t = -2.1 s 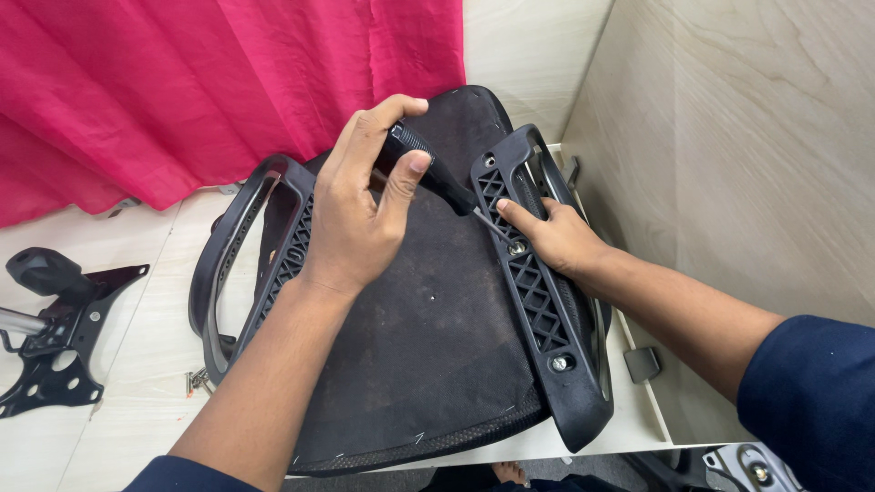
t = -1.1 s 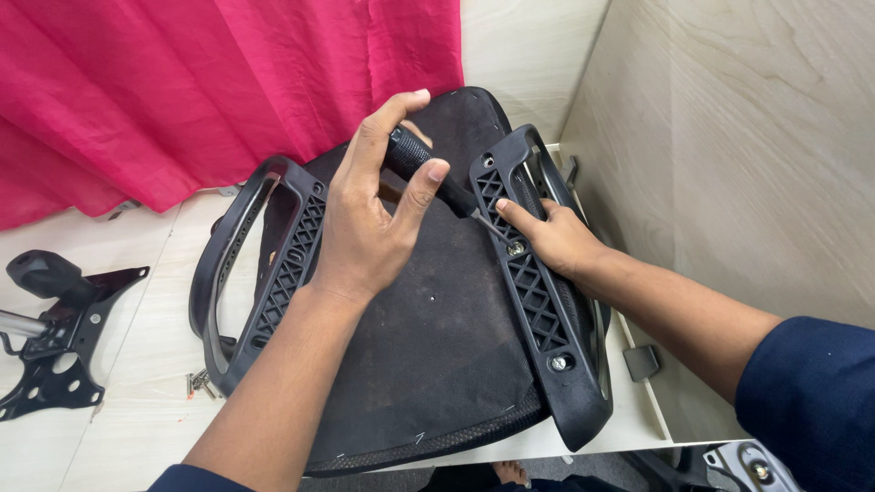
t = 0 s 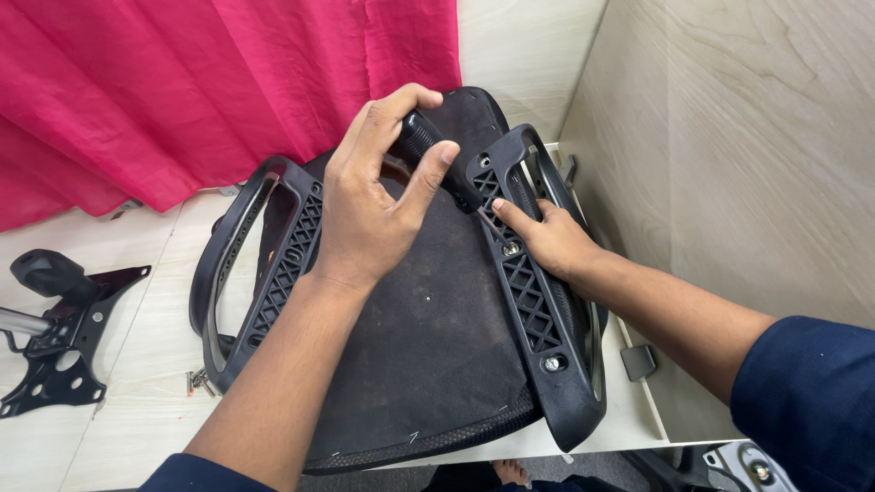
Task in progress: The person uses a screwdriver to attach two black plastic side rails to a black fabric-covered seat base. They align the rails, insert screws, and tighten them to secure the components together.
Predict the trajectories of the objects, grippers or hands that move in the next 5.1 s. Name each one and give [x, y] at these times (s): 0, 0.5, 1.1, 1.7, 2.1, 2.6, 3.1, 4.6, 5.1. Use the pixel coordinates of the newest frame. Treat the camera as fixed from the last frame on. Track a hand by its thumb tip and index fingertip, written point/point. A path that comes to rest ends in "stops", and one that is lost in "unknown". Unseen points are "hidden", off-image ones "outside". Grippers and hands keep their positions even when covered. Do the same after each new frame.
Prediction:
left hand: [459, 145]/[437, 94] [438, 142]/[421, 70] [423, 131]/[414, 78] [426, 153]/[420, 96] [453, 159]/[433, 115] [445, 144]/[426, 92] [430, 135]/[424, 75] [459, 141]/[436, 98] [435, 131]/[430, 83]

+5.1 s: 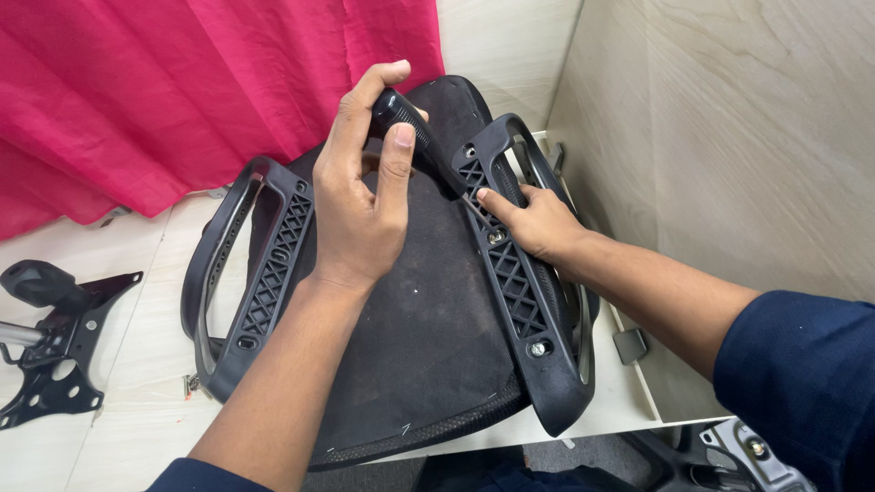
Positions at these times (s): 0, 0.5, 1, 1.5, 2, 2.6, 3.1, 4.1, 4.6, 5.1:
black-handled screwdriver: [435, 163] [438, 158] [446, 148] [440, 150] [444, 151] [443, 151] [436, 159] [436, 159] [443, 152] [444, 148]
left hand: [407, 125]/[402, 77] [410, 128]/[393, 58] [433, 106]/[427, 52] [449, 102]/[418, 53] [453, 102]/[415, 61] [425, 119]/[398, 49] [437, 122]/[366, 54] [404, 113]/[413, 64] [402, 118]/[410, 53] [432, 102]/[400, 49]

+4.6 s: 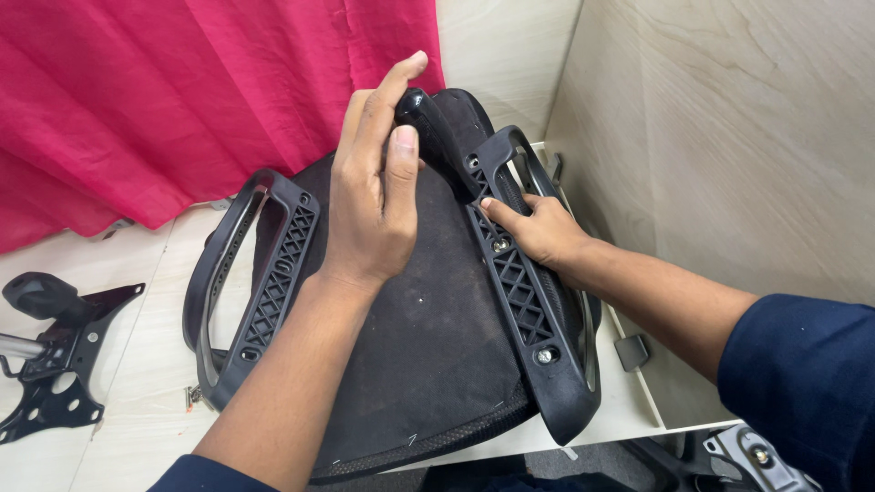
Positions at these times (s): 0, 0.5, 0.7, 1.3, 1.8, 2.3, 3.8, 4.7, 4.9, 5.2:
black-handled screwdriver: [448, 164] [448, 160] [449, 161] [440, 180] [448, 180] [461, 162] [466, 153] [460, 166] [469, 155] [465, 162]
left hand: [409, 133]/[416, 70] [437, 117]/[405, 66] [420, 119]/[403, 61] [435, 126]/[382, 56] [466, 130]/[435, 121] [454, 113]/[460, 68] [439, 104]/[452, 49] [473, 113]/[458, 79] [441, 109]/[452, 52] [477, 112]/[444, 89]

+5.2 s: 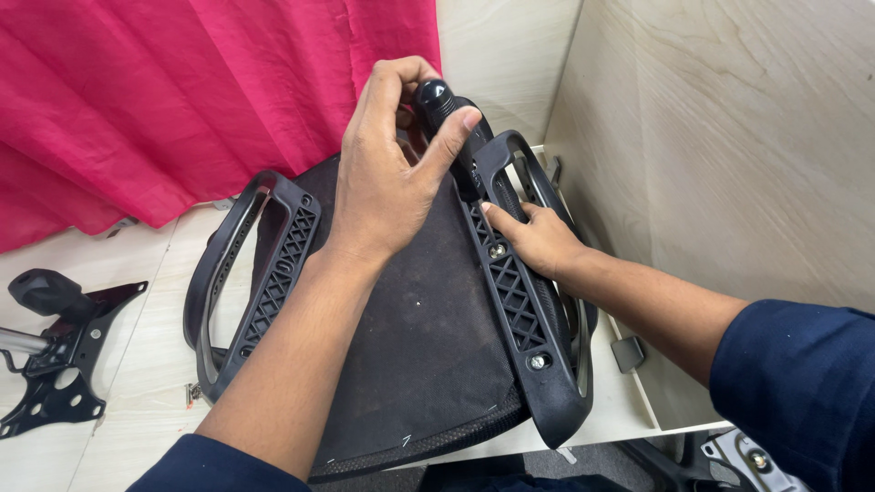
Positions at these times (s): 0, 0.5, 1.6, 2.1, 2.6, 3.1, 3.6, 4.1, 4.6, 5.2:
black-handled screwdriver: [462, 165] [449, 163] [448, 174] [436, 159] [403, 262] [377, 342] [402, 342] [375, 367] [387, 330] [378, 316]
left hand: [473, 116]/[442, 93] [428, 107]/[432, 47] [467, 104]/[447, 110] [485, 138]/[473, 131] [494, 253]/[494, 230] [498, 247]/[497, 238] [497, 244]/[489, 251] [495, 244]/[492, 238] [496, 248]/[492, 239] [498, 244]/[493, 260]

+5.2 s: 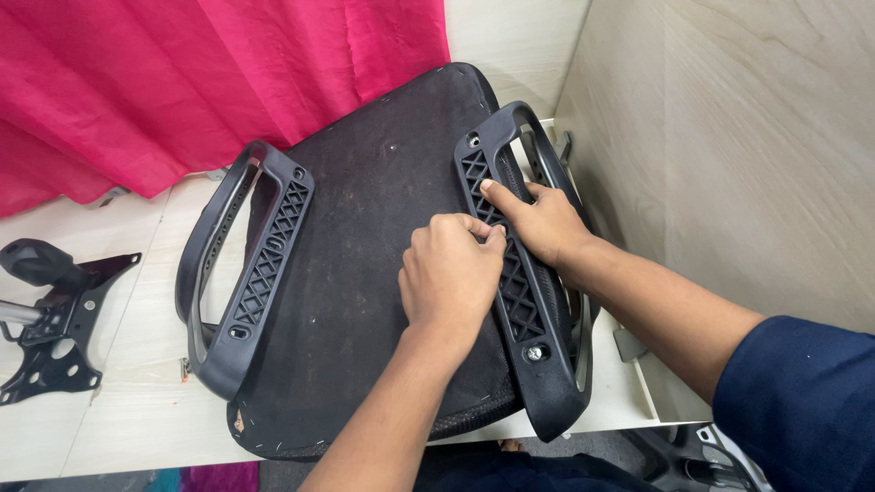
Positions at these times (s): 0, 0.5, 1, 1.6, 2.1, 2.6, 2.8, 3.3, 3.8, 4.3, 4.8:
black-handled screwdriver: [371, 303] [363, 291] [363, 267] [355, 280] [347, 291] [359, 269] [326, 341] [333, 320] [335, 323] [337, 326] [339, 330]
left hand: [501, 230]/[494, 247] [498, 239]/[493, 230] [500, 235]/[490, 228] [493, 228]/[490, 231] [496, 230]/[501, 216] [500, 229]/[494, 217] [499, 230]/[492, 228] [496, 234]/[498, 226] [497, 231]/[490, 227] [496, 232]/[497, 220] [497, 232]/[495, 227]

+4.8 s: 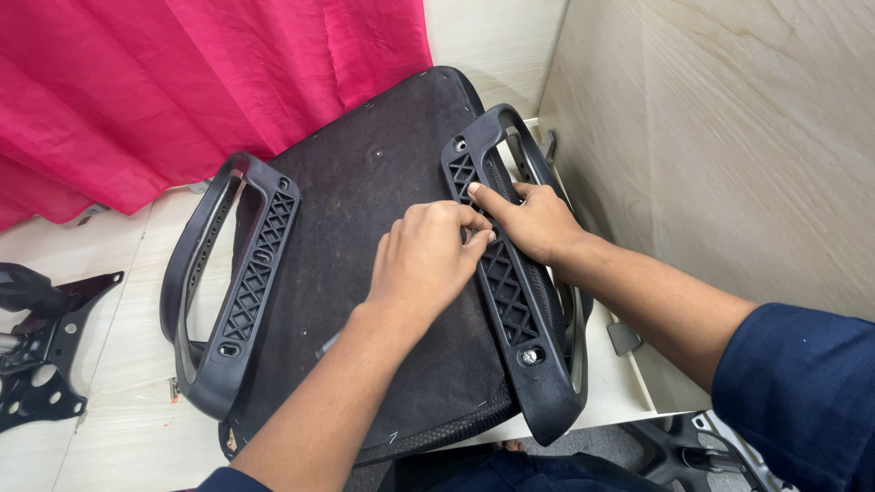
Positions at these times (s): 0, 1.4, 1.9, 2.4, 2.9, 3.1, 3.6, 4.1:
black-handled screwdriver: [332, 342] hidden hidden [374, 311] hidden hidden hidden hidden

